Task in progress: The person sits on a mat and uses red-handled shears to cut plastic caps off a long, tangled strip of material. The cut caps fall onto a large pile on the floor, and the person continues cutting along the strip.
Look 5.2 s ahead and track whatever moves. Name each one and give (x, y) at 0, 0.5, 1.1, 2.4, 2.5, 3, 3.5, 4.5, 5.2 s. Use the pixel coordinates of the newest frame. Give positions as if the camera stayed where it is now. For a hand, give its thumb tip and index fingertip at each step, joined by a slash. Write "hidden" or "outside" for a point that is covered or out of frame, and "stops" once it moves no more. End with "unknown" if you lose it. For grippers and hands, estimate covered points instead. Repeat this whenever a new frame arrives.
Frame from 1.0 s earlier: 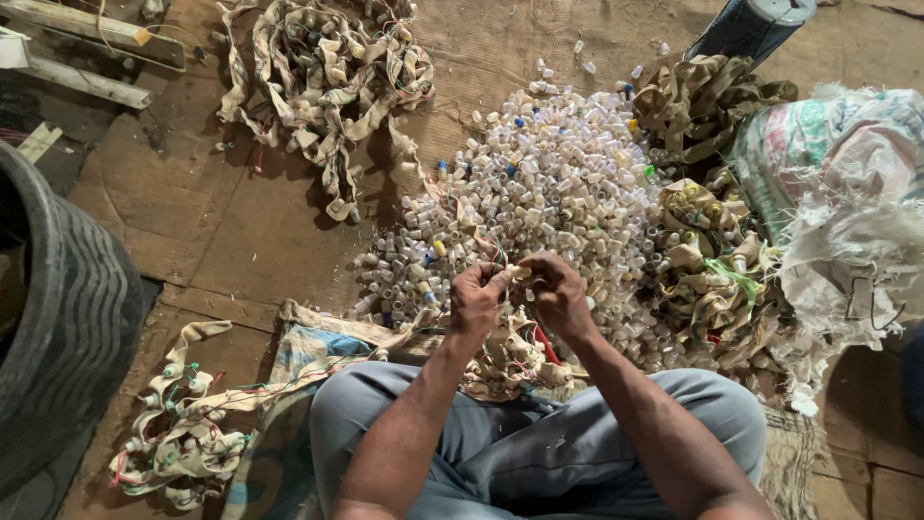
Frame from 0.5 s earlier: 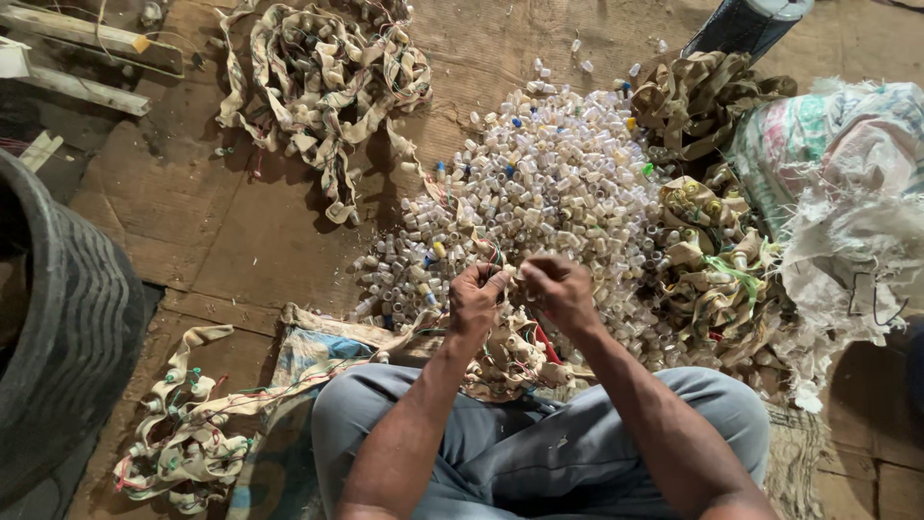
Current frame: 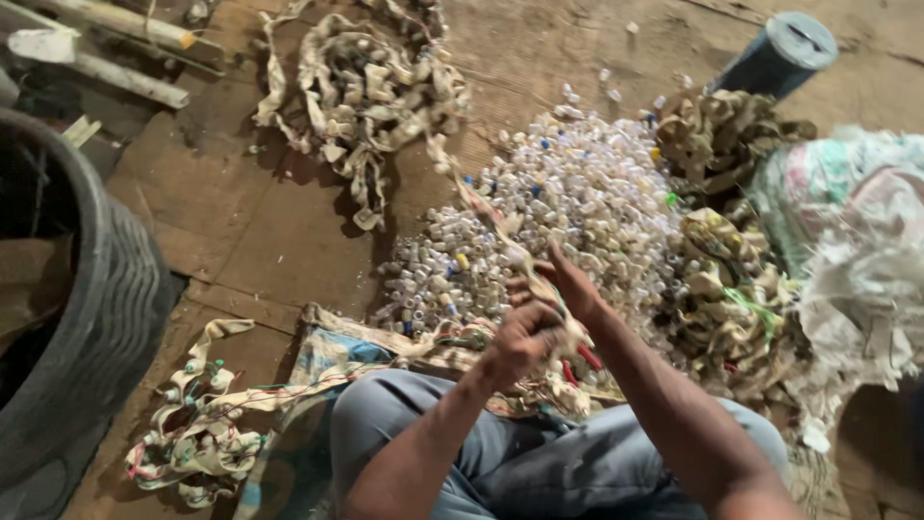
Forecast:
long tangled beige fabric strip with wires and caps: (525, 269) (514, 239) (518, 248) (578, 295) (587, 295) (535, 275) (519, 277) (520, 275) (533, 295)
left hand: (563, 333)/(566, 332) (569, 401)/(574, 400) (542, 326)/(554, 317) (566, 341)/(575, 331) (559, 333)/(567, 322) (511, 297)/(521, 283) (509, 291)/(519, 297) (525, 295)/(523, 307) (531, 315)/(537, 320)
right hand: (553, 242)/(515, 269) (434, 99)/(433, 113) (476, 175)/(477, 152) (594, 283)/(593, 258) (600, 282)/(604, 260) (549, 291)/(551, 269) (524, 338)/(509, 313) (542, 289)/(538, 291) (554, 285)/(548, 273)

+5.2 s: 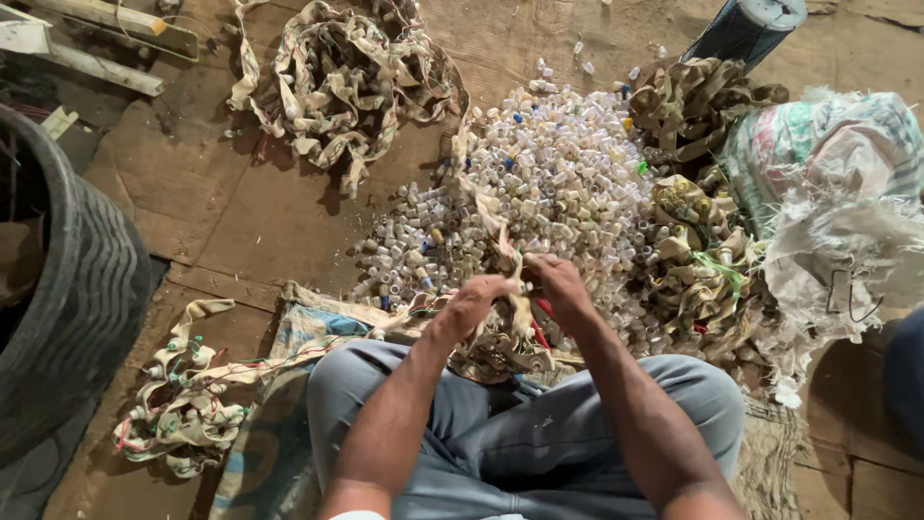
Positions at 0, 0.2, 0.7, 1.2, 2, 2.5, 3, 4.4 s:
long tangled beige fabric strip with wires and caps: (511, 267) (510, 270) (502, 252) (506, 257) (526, 260) (522, 235) (515, 237) (513, 240)
left hand: (510, 287)/(516, 292) (508, 300)/(516, 305) (501, 267)/(502, 257) (501, 264)/(500, 260) (516, 288)/(520, 262) (508, 272)/(506, 249) (493, 261)/(496, 257) (501, 262)/(500, 263)
right hand: (531, 257)/(526, 246) (526, 254)/(512, 253) (512, 266)/(510, 258) (518, 258)/(513, 256) (535, 243)/(516, 243) (521, 254)/(527, 231) (526, 255)/(537, 238) (520, 255)/(518, 276)

